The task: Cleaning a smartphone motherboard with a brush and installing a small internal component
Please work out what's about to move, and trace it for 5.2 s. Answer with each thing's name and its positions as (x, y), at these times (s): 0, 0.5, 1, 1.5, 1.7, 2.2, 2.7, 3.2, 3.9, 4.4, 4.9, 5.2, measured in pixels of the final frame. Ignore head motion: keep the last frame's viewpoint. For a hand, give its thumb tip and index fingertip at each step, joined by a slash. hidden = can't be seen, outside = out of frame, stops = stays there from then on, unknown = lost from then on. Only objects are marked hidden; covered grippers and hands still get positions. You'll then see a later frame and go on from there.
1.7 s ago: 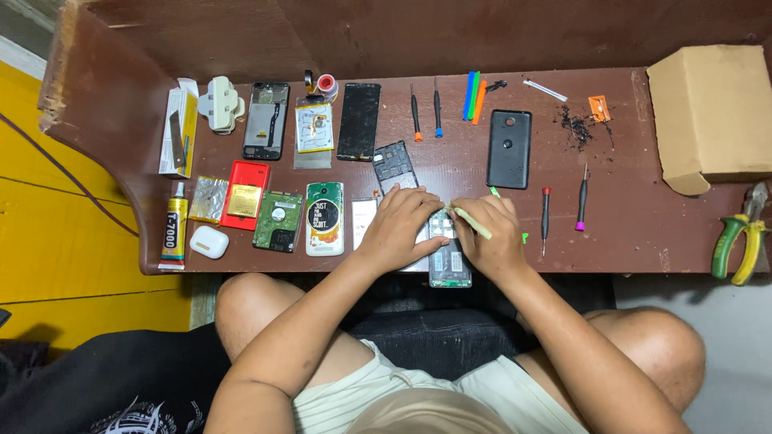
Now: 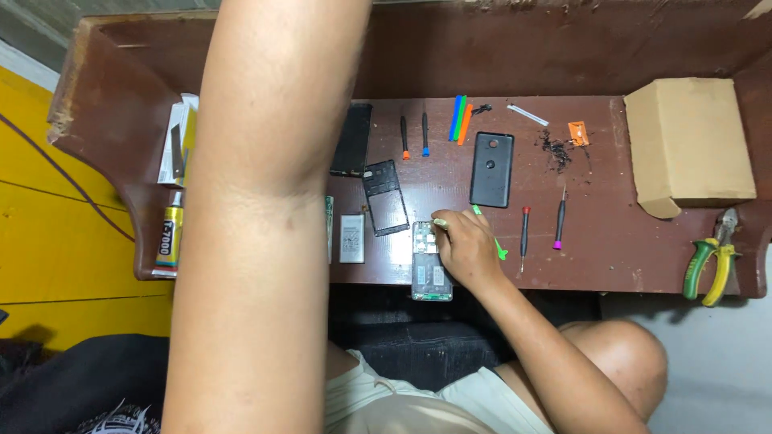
pale green cleaning brush: (442, 223) (439, 221) (441, 220) (442, 227) (455, 224) (448, 230) (451, 228) (449, 225) (451, 227) (454, 229) (451, 236) (444, 233)

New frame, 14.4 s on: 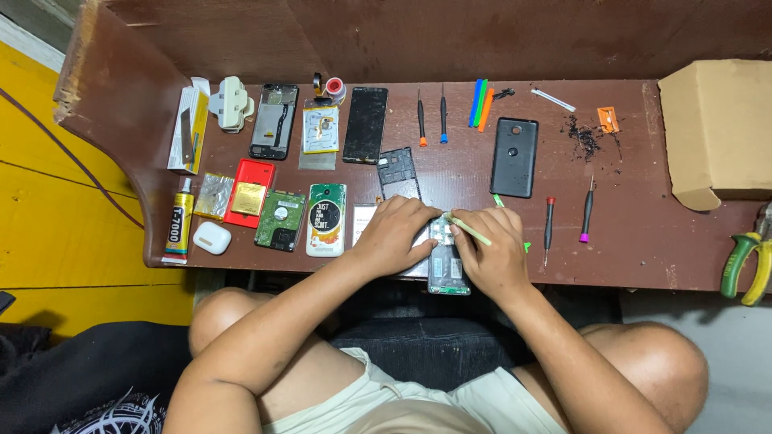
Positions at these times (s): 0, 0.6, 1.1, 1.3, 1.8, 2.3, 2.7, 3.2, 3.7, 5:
pale green cleaning brush: (468, 229) (469, 230) (470, 227) (468, 228) (467, 229) (467, 230) (469, 230) (468, 230) (467, 230) (484, 224)

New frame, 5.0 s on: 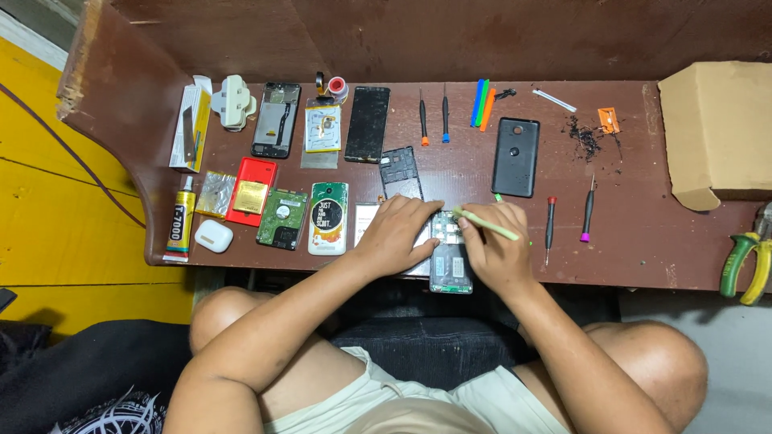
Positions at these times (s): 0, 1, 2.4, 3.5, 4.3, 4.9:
pale green cleaning brush: (486, 223) (477, 214) (468, 227) (465, 231) (466, 230) (474, 230)

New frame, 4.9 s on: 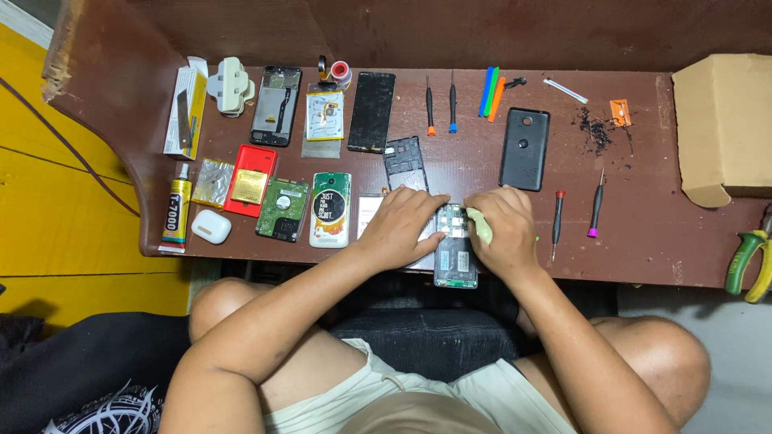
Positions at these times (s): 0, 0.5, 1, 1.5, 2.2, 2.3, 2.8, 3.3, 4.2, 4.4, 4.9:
pale green cleaning brush: (480, 224) (476, 226) (473, 221) (468, 222) (478, 238) (476, 238) (469, 246) (472, 251) (473, 255) (470, 264) (467, 267)
right hand: (468, 215)/(467, 209) (468, 215)/(465, 209) (468, 216)/(464, 207) (462, 220)/(460, 211) (463, 226)/(460, 213) (464, 227)/(461, 214) (460, 235)/(458, 219) (461, 231)/(455, 213) (461, 233)/(456, 223) (453, 233)/(451, 229) (454, 238)/(453, 238)

